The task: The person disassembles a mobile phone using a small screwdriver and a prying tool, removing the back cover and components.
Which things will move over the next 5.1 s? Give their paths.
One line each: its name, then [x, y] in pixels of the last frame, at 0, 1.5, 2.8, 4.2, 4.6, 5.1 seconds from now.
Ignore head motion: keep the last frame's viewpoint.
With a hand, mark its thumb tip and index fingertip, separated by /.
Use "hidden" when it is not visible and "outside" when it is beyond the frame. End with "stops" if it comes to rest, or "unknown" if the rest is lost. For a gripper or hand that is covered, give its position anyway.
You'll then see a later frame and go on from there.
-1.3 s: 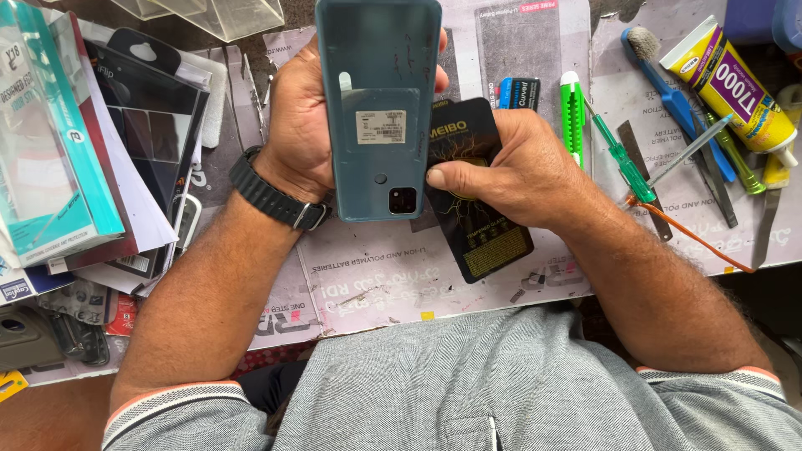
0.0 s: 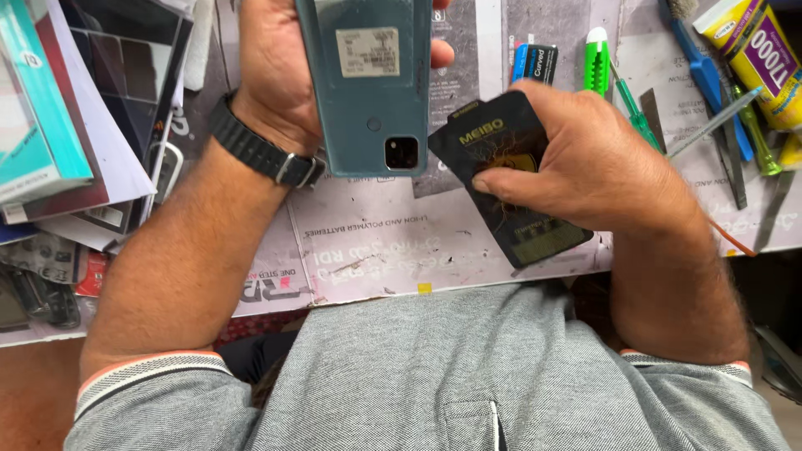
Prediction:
smartphone body: [367, 63] [362, 70] [358, 121] [394, 123] [396, 144] [393, 163]
teal phone back cover: [368, 65] [363, 71] [414, 145] [422, 130] [420, 149] [423, 171]
black and yellow MEIBO screen protector card: [511, 182] [462, 144] hidden [484, 171] stops
left hand: outside/[392, 4] outside [368, 95]/[408, 13] [404, 190]/[421, 17] [406, 195]/outside [424, 181]/outside
right hand: [485, 182]/[494, 135] [438, 182]/[442, 168] [368, 251]/[510, 127] [410, 145]/outside [415, 145]/outside [412, 137]/[405, 7]

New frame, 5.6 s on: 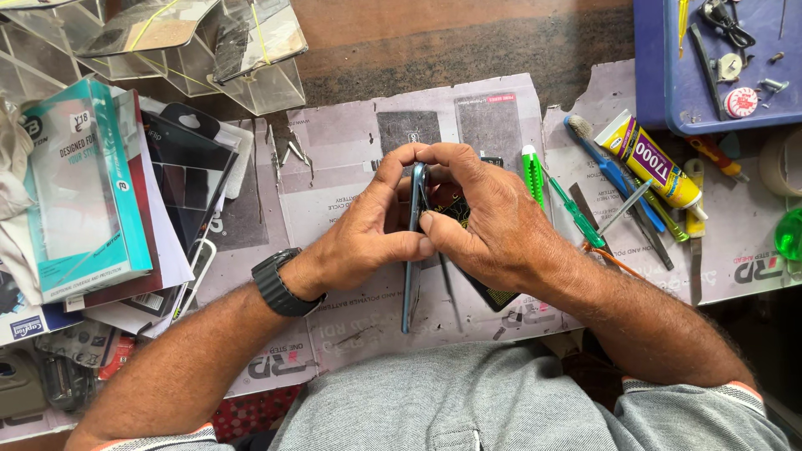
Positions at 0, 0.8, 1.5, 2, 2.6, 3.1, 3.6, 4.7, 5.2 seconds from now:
smartphone body: [411, 246] [403, 233] [370, 273] [367, 277] [370, 268] [375, 259] [372, 258] [363, 257] [378, 250]
teal phone back cover: [439, 251] [425, 239] [384, 295] [375, 295] [381, 284] [382, 268] [381, 266] [376, 262] [386, 261]
green utility knife: [534, 179] [534, 179] [618, 181] [606, 135] [609, 181] [600, 146] [594, 133] [600, 162] [584, 140]
left hand: [424, 245]/[430, 147] [414, 230]/[425, 144] [395, 264]/[454, 215] [397, 277]/[455, 241] [402, 273]/[461, 242] [413, 242]/[457, 232] [411, 242]/[459, 222] [394, 236]/[447, 212] [403, 232]/[445, 218]
right hand: [430, 219]/[425, 151] [477, 260]/[504, 200] [548, 210]/[556, 184] [556, 175]/[544, 142] [480, 237]/[483, 208] [472, 216]/[484, 184] [473, 206]/[481, 174] [464, 200]/[481, 181] [470, 192]/[491, 175]

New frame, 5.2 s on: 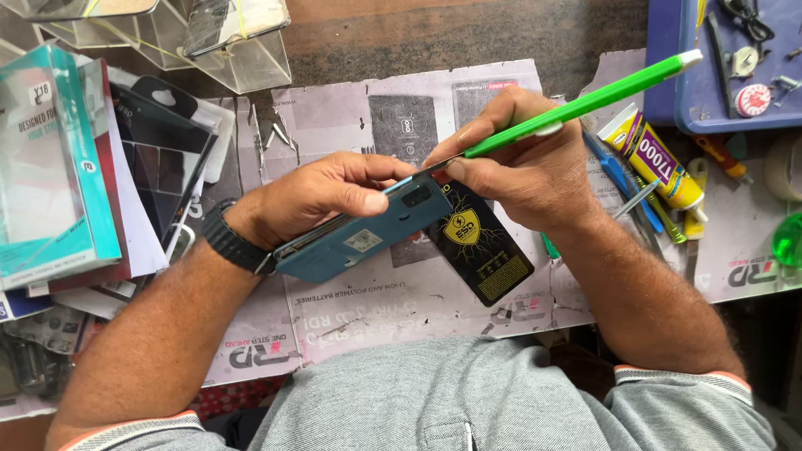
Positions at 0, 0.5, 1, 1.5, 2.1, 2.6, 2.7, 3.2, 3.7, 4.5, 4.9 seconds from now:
smartphone body: [358, 222] [361, 219] [363, 219] [364, 224] [365, 222] [361, 218] [361, 215] [359, 219] [377, 237] [397, 227] [385, 212]
teal phone back cover: [367, 233] [372, 228] [371, 229] [371, 236] [370, 231] [371, 227] [369, 223] [369, 227] [382, 242] [416, 237] [401, 231]
green utility knife: [579, 108] [594, 112] [620, 159] [617, 152] [610, 128] [621, 141] [634, 126] [454, 105] stops
left hand: [383, 202]/[431, 189] [381, 211]/[435, 177] [380, 220]/[431, 179] [381, 228]/[433, 182] [378, 227]/[431, 182] [374, 213]/[429, 177] [369, 211]/[423, 174] [376, 216]/[424, 162] [403, 232]/[434, 163] [424, 219]/[437, 143] [408, 206]/[425, 137]
right hand: [456, 161]/[477, 144] [465, 162]/[483, 143] [470, 180]/[483, 164] [471, 172]/[487, 158] [464, 172]/[480, 156] [473, 168]/[492, 151] [491, 163]/[508, 136] [479, 219]/[518, 160] [410, 229]/[435, 141] [429, 198]/[421, 131] [459, 249]/[498, 180]

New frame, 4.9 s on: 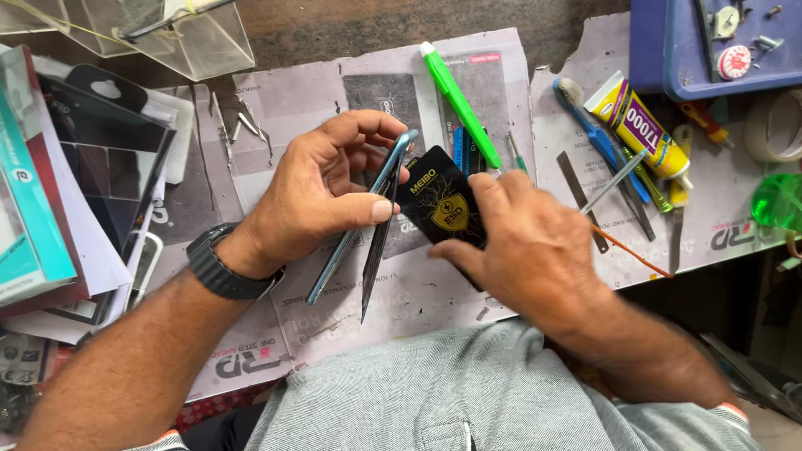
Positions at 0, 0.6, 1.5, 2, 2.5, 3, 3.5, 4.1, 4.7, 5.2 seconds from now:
smartphone body: [361, 218] [365, 239] [351, 243] [351, 244] [346, 246] [338, 244] [338, 233] [332, 235] stops
teal phone back cover: [380, 238] [377, 263] [358, 270] [357, 269] [350, 270] [344, 268] [345, 257] [345, 256] [349, 249] [351, 250]
black and yellow MEIBO screen protector card: [452, 215] [456, 222] [464, 206] [433, 214] [420, 205] [413, 218] [418, 210] [420, 208] [410, 191] [408, 176]
left hand: [386, 211]/[401, 134] [397, 235]/[406, 155] [390, 230]/[398, 179] [391, 229]/[402, 188] [396, 229]/[404, 184] [388, 225]/[402, 185] [387, 218]/[403, 183] [383, 219]/[405, 187] [382, 206]/[404, 182] [385, 203]/[401, 169]
right hand: [440, 250]/[478, 177] [442, 257]/[473, 177] [482, 193]/[454, 180] [483, 185]/[470, 178] [469, 182]/[444, 178] [455, 195]/[435, 197] [442, 195]/[443, 191] [441, 190]/[437, 197] [449, 165]/[458, 169] [453, 151]/[447, 154]

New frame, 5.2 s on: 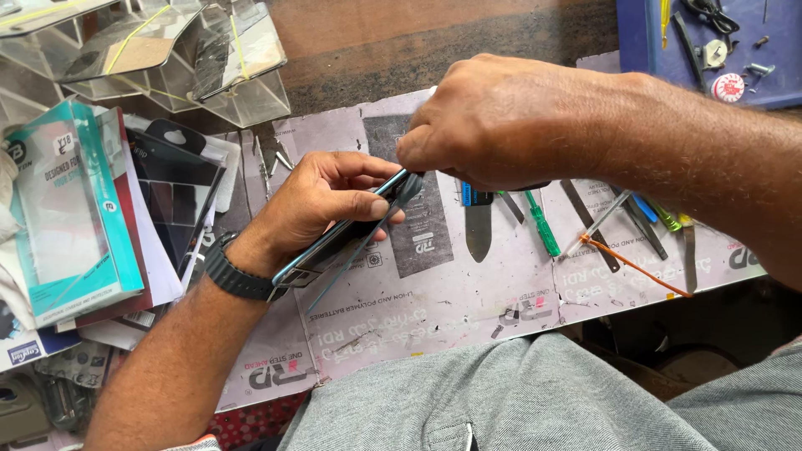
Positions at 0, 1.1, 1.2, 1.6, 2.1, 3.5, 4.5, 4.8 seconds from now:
smartphone body: [342, 231] [344, 233] [345, 233] [359, 233] [351, 202] [359, 200] [375, 221] [379, 220]
teal phone back cover: [360, 248] [368, 242] [371, 238] [383, 239] [359, 195] [369, 191] [391, 211] [396, 210]
black and yellow MEIBO screen protector card: [409, 185] [391, 175] [385, 170] [463, 118] [482, 258] [461, 269] [455, 252] [458, 245]
left hand: [385, 205]/[402, 179] [378, 206]/[402, 190] [367, 204]/[403, 187] [364, 212]/[411, 191] [312, 151]/[363, 118] [316, 155]/[367, 124] [346, 161]/[394, 123] [352, 160]/[396, 125]
right hand: [438, 157]/[433, 159] [418, 152]/[407, 142] [419, 148]/[416, 141] [426, 115]/[425, 95] [466, 214]/[450, 203] [443, 227]/[430, 220] [437, 186]/[436, 179] [446, 177]/[445, 171]

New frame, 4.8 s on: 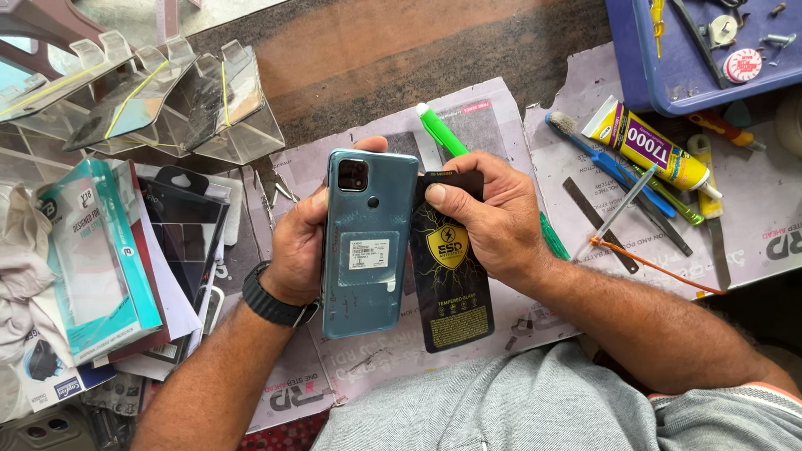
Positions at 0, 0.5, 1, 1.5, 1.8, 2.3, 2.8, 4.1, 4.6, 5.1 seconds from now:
smartphone body: [368, 243] [368, 244] [364, 257] [374, 255] [374, 256] [373, 250] [412, 290] [400, 278] [402, 281] [408, 278]
teal phone back cover: [370, 244] [369, 246] [365, 258] [375, 255] [376, 255] [374, 249] [700, 352] stops
black and yellow MEIBO screen protector card: [452, 261] [456, 260] [470, 267] [457, 266] [469, 262] [457, 258] [497, 208] [645, 133] [618, 154] [517, 194]
left hand: [333, 188]/[379, 142] [329, 183]/[387, 148] [328, 189]/[388, 161] [326, 172]/[389, 154] [329, 174]/[394, 162] [330, 168]/[393, 156] [402, 226]/[463, 234] [375, 206]/[442, 207] [379, 208]/[444, 209] [378, 201]/[447, 204]
right hand: [434, 191]/[433, 185] [436, 191]/[437, 182] [430, 204]/[431, 194] [431, 190]/[430, 184] [432, 196]/[433, 188] [431, 189]/[431, 182] [468, 131]/[473, 116] outside/[628, 29] [647, 47]/[636, 72] [490, 131]/[502, 105]

